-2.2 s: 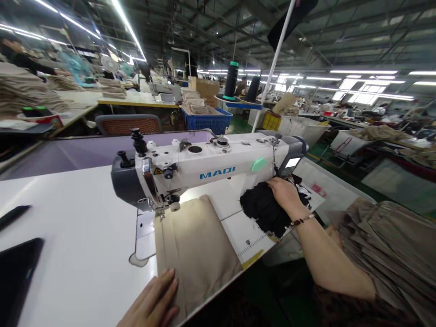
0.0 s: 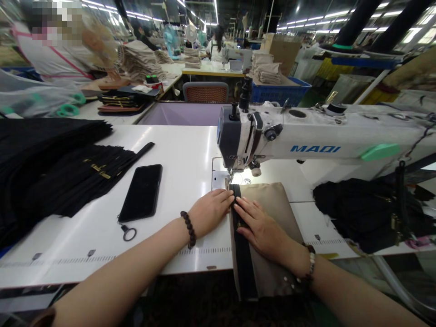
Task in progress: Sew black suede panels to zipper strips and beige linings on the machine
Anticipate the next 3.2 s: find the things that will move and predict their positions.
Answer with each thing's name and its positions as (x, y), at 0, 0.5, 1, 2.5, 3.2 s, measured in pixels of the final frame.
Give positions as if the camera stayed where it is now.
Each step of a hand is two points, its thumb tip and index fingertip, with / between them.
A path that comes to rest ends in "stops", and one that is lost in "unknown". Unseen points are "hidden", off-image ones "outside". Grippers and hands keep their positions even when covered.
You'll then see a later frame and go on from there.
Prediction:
beige fabric lining: (267, 236) (267, 234) (267, 221) stops
black zipper strip: (242, 241) (242, 239) (243, 225) stops
left hand: (231, 207)/(236, 200) (232, 208)/(235, 199) (233, 202)/(236, 188) (249, 276)/(254, 270) (248, 274)/(254, 269)
right hand: (239, 227)/(233, 206) (240, 229)/(233, 208) (240, 214)/(233, 195) stops

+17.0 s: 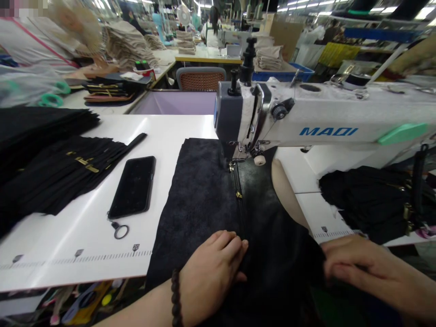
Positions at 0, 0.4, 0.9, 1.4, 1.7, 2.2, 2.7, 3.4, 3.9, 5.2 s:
beige fabric lining: (285, 193) (285, 193) (282, 180) (281, 184) (282, 183) (284, 187) (282, 181) (279, 177) (279, 176) (275, 165)
black zipper strip: (239, 200) (240, 198) (240, 199) (239, 199) (239, 199) (240, 197) (240, 191) stops
black suede panel: (238, 227) (238, 224) (237, 224) (235, 223) (236, 222) (239, 219) (237, 210) (237, 203) stops
left hand: (248, 274)/(250, 241) (247, 273)/(250, 241) (246, 274)/(250, 242) (248, 275)/(249, 242) (251, 276)/(250, 241) (254, 270)/(252, 242) (247, 251)/(247, 225) (245, 238)/(245, 212) stops

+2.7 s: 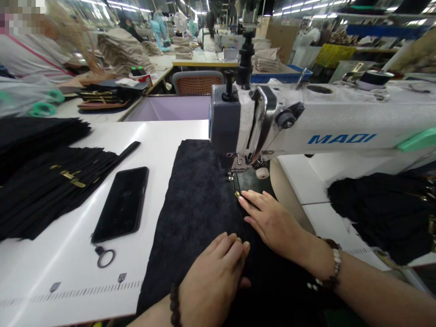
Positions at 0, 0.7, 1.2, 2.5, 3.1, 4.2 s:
beige fabric lining: (287, 193) (284, 188) (283, 187) (279, 175) (280, 176) (276, 169)
black zipper strip: (240, 205) (239, 202) (237, 202) (239, 202) (238, 201) (236, 188)
black suede panel: (238, 227) (238, 219) (236, 217) (239, 216) (239, 215) (237, 197)
left hand: (251, 278)/(250, 245) (248, 261)/(247, 229) (248, 257)/(247, 226) (246, 258)/(247, 227) (248, 258)/(249, 226) (237, 222)/(240, 201)
right hand: (249, 215)/(238, 200) (246, 201)/(236, 190) (243, 195)/(236, 189) unknown

